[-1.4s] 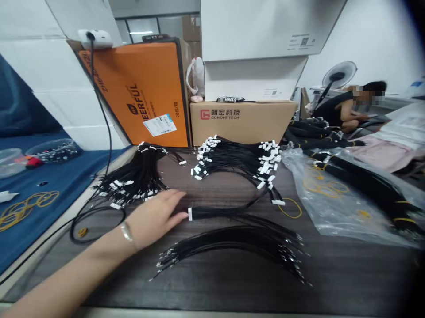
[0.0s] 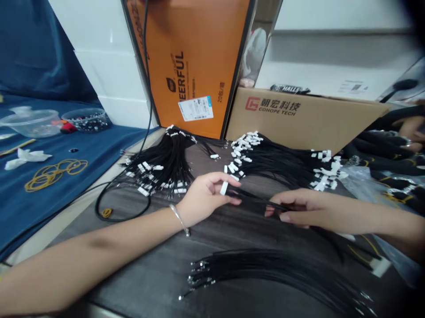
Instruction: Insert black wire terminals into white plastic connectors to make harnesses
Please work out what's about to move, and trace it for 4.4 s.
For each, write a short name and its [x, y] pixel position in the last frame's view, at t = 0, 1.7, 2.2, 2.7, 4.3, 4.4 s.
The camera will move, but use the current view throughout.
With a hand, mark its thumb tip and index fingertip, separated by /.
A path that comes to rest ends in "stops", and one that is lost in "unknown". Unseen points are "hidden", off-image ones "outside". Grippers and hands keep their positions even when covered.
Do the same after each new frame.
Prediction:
black wire harness with white connectors: [266, 204] [286, 209] [283, 210] [272, 209] hidden hidden
small bunch of black terminal wires: hidden hidden hidden [259, 271] [218, 248] [222, 246]
left hand: [239, 204]/[238, 186] [239, 197]/[241, 197] [239, 199]/[241, 199] [235, 197]/[234, 200] unknown

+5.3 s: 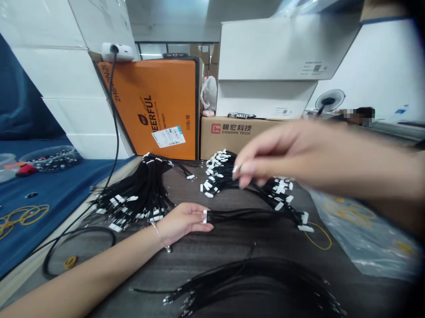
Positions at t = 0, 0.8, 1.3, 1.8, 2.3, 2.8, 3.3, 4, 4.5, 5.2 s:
black wire harness with white connectors: [246, 215] [220, 224] [218, 225] [218, 225] [218, 224] [217, 225] [217, 226] [217, 226] [217, 225] [219, 222]
left hand: [212, 218]/[210, 214] [215, 228]/[215, 224] [215, 229]/[216, 224] [215, 228]/[216, 224] [215, 229]/[215, 225] [214, 231]/[214, 227] [215, 230]/[216, 227] stops

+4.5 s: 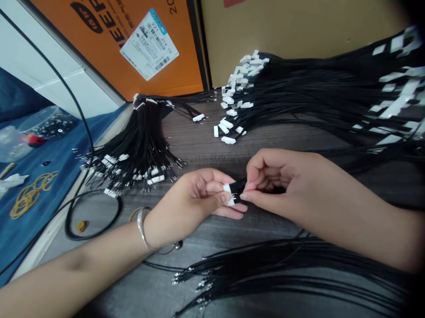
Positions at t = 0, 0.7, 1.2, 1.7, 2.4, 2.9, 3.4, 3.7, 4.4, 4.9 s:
black wire harness with white connectors: [240, 187] [243, 186] [258, 177] [242, 188] [240, 190] [240, 190] [238, 188] [237, 189] [238, 185] [253, 186]
small bunch of black terminal wires: [272, 191] [281, 192] [303, 156] [276, 188] [244, 193] [243, 194] [241, 190] [239, 191] hidden hidden
left hand: [237, 194]/[237, 187] [240, 201]/[240, 193] [234, 181]/[236, 173] [239, 191]/[243, 183] [235, 193]/[235, 178] [235, 193]/[233, 179] [234, 191]/[232, 177] [236, 192]/[233, 178] [231, 185]/[234, 174] [221, 179]/[219, 178]
right hand: [250, 193]/[253, 189] [251, 194]/[291, 194] [266, 164]/[269, 165] [255, 187]/[264, 192] [259, 189]/[250, 194] [260, 197]/[240, 197] [260, 192]/[251, 194] [256, 190]/[244, 189] [249, 199]/[226, 192] unknown

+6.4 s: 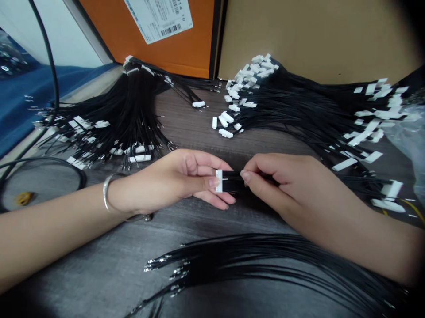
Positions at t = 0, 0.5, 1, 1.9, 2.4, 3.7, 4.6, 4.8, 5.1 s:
black wire harness with white connectors: [235, 183] [234, 182] [242, 182] [233, 180] [233, 182] [253, 177] [257, 180] [256, 180] [240, 179]
single black terminal wire: hidden hidden hidden [272, 184] [263, 179] [262, 175] [269, 172] [266, 179] [271, 183]
right hand: [245, 175]/[249, 190] [243, 173]/[248, 190] [214, 240]/[213, 223] [241, 192]/[240, 200] [244, 182]/[244, 189] [241, 184]/[238, 175] [273, 176]/[282, 185] [270, 182]/[276, 190] [251, 184]/[250, 185]

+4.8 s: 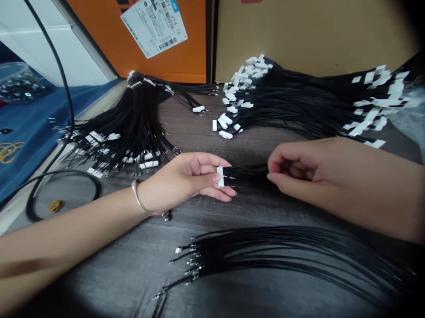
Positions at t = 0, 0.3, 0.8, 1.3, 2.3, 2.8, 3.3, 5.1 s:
black wire harness with white connectors: [256, 176] [239, 177] [235, 180] [234, 180] [277, 167] [355, 84] hidden [160, 88]
left hand: [226, 177]/[232, 170] [228, 178]/[234, 170] [229, 178]/[235, 171] [229, 178]/[235, 171] [226, 170]/[228, 161] [204, 151]/[216, 152] [211, 170]/[214, 165] [223, 160]/[234, 155]
right hand: [268, 177]/[276, 184] [251, 180]/[251, 182] [247, 173]/[249, 183] [246, 176]/[249, 185] [326, 168]/[319, 164] unknown

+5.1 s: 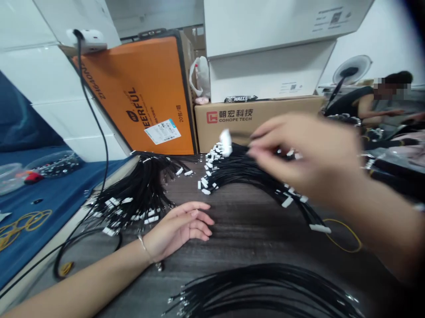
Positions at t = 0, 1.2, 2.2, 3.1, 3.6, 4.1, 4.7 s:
black wire harness with white connectors: hidden [214, 215] [229, 213] [222, 213] [225, 215] [219, 219] [218, 219]
small bunch of black terminal wires: hidden hidden [220, 257] [239, 221] [223, 227] [236, 222] [235, 221]
left hand: [201, 213]/[209, 208] [204, 219]/[205, 219] [204, 219]/[204, 217] [209, 225]/[213, 222] [210, 225]/[213, 223] [209, 226]/[214, 228] [210, 230]/[216, 228]

